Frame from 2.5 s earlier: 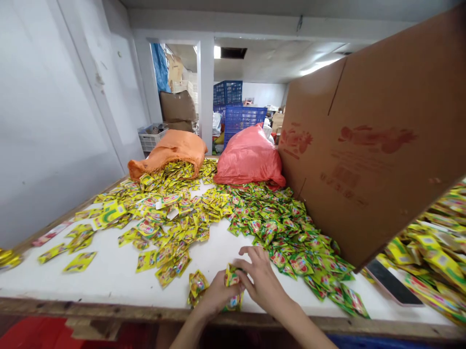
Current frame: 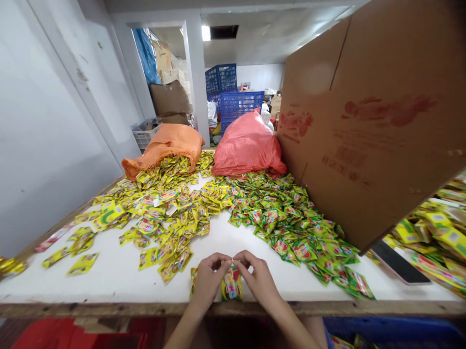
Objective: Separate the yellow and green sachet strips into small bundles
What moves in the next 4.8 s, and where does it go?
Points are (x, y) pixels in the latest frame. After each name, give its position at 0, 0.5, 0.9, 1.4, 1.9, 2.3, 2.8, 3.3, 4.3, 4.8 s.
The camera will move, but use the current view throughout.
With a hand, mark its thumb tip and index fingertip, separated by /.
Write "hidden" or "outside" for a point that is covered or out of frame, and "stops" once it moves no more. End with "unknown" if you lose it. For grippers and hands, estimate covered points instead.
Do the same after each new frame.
yellow-green printed pouch: (232, 284) (273, 284) hidden hidden hidden hidden hidden hidden hidden hidden
yellow-green printed pouch: (146, 226) (146, 226) (147, 228) (159, 236) (187, 255) (219, 284) (223, 286) (223, 287) (235, 277) (234, 281)
small bunch of yellow sachets: (194, 279) (194, 279) (194, 279) (198, 281) (296, 239) (257, 245) (262, 237) (256, 245) (259, 256) (237, 263)
left hand: (230, 263)/(233, 263) (215, 270)/(213, 250) (158, 226)/(147, 220) (165, 233)/(152, 230) (190, 244)/(182, 233) (223, 265)/(219, 258) (221, 268)/(221, 265) (224, 268)/(228, 269) (250, 277)/(245, 271) (248, 276)/(246, 275)
right hand: (237, 262)/(233, 265) (270, 275)/(266, 267) unknown

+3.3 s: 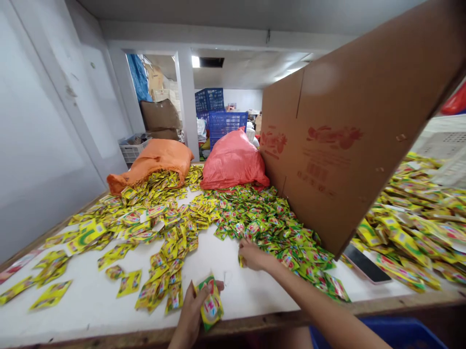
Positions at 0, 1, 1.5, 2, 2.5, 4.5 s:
yellow-green printed pouch: (210, 302) (223, 291) (222, 296) (221, 298) (224, 300) hidden
small bunch of yellow sachets: (243, 257) (243, 265) (224, 273) (218, 285) hidden hidden
left hand: (212, 282)/(216, 284) (237, 290)/(233, 285) (236, 290)/(234, 289) (235, 291)/(237, 287) (229, 284)/(222, 270) (144, 243)/(147, 233)
right hand: (246, 263)/(244, 261) (242, 264)/(242, 261) (230, 276)/(222, 272) (226, 281)/(221, 280) (236, 281)/(236, 273) (250, 290)/(250, 288)

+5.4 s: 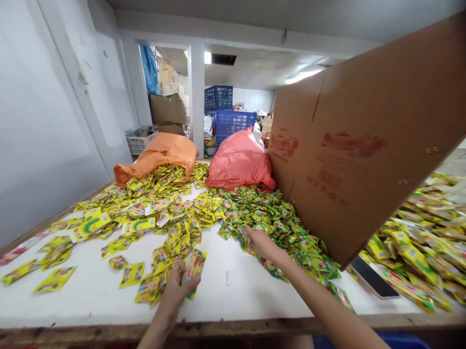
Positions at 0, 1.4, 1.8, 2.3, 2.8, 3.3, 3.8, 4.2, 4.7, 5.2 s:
yellow-green printed pouch: (192, 271) (233, 284) (225, 280) (222, 285) (228, 296) (225, 300) (225, 301) (225, 302) (248, 306) hidden
small bunch of yellow and green sachets: (246, 238) (242, 261) (234, 259) hidden hidden hidden hidden hidden hidden hidden
left hand: (198, 272)/(187, 273) (229, 298)/(226, 269) (226, 291)/(222, 267) (230, 290)/(226, 277) (227, 287)/(220, 272) (222, 286)/(221, 274) (223, 280)/(225, 280) (222, 286)/(225, 285) (204, 273)/(208, 267) (149, 231)/(142, 220)
right hand: (253, 245)/(244, 234) (234, 257)/(241, 266) (235, 261)/(236, 256) (229, 275)/(230, 282) (232, 280)/(238, 267) (234, 279)/(230, 272) (230, 279)/(228, 280) (231, 289)/(228, 286) (251, 296)/(249, 290) unknown

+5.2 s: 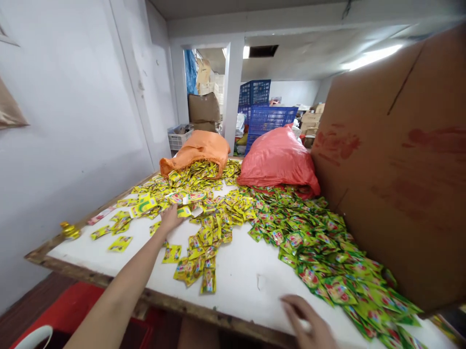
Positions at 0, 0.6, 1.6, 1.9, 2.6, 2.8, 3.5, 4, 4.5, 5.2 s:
yellow-green printed pouch: (181, 212) (195, 245) (249, 292) (255, 286) (257, 292) (259, 291) (253, 284) (265, 299) (264, 300) (266, 304)
small bunch of yellow and green sachets: hidden (236, 284) (282, 295) (291, 312) (274, 290) (270, 283) hidden hidden hidden hidden
left hand: (187, 217)/(181, 207) (195, 247)/(194, 238) (256, 294)/(257, 275) (260, 301)/(258, 278) (254, 298)/(257, 281) (257, 298)/(258, 278) (250, 283)/(250, 267) (261, 288)/(251, 265) (261, 283)/(260, 269) (260, 280)/(264, 279)

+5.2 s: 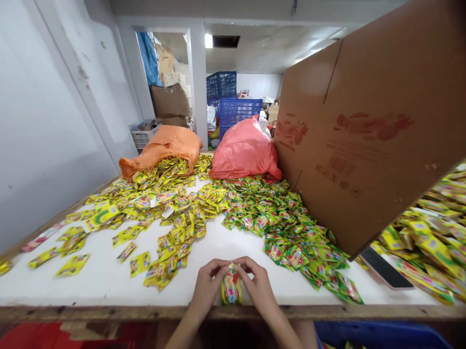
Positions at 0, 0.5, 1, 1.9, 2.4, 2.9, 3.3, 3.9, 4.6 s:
yellow-green printed pouch: hidden (141, 201) (141, 201) (182, 282) (193, 282) (193, 287) (193, 287) (198, 286) (208, 290)
small bunch of yellow and green sachets: hidden hidden hidden (199, 234) (224, 226) (239, 249) (230, 251) (222, 266) (228, 262)
left hand: (229, 266)/(233, 264) (188, 221)/(188, 216) (168, 204)/(168, 206) (185, 258)/(178, 248) (194, 261)/(188, 251) (195, 261)/(191, 252) (203, 260)/(201, 253) (214, 264)/(213, 257) (217, 263)/(217, 252)

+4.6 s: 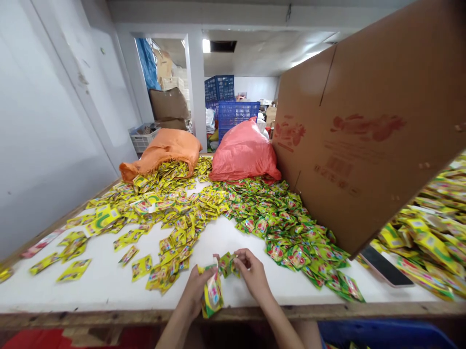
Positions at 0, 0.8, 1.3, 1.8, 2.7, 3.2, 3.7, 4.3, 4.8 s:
small bunch of yellow and green sachets: (231, 264) (232, 258) (239, 290) (240, 286) hidden hidden hidden hidden hidden
left hand: (220, 265)/(219, 254) (216, 265)/(214, 261) (227, 278)/(227, 278) (225, 279)/(223, 275) (229, 275)/(229, 263) (220, 274)/(211, 258) (213, 272)/(215, 268) (213, 270)/(215, 270) (156, 250)/(160, 242)
right hand: (235, 259)/(236, 256) (232, 266)/(237, 253) (242, 284)/(241, 275) (239, 283)/(236, 285) (223, 266)/(218, 270) (228, 271)/(227, 264) (221, 270)/(216, 266) (220, 270)/(217, 272) unknown

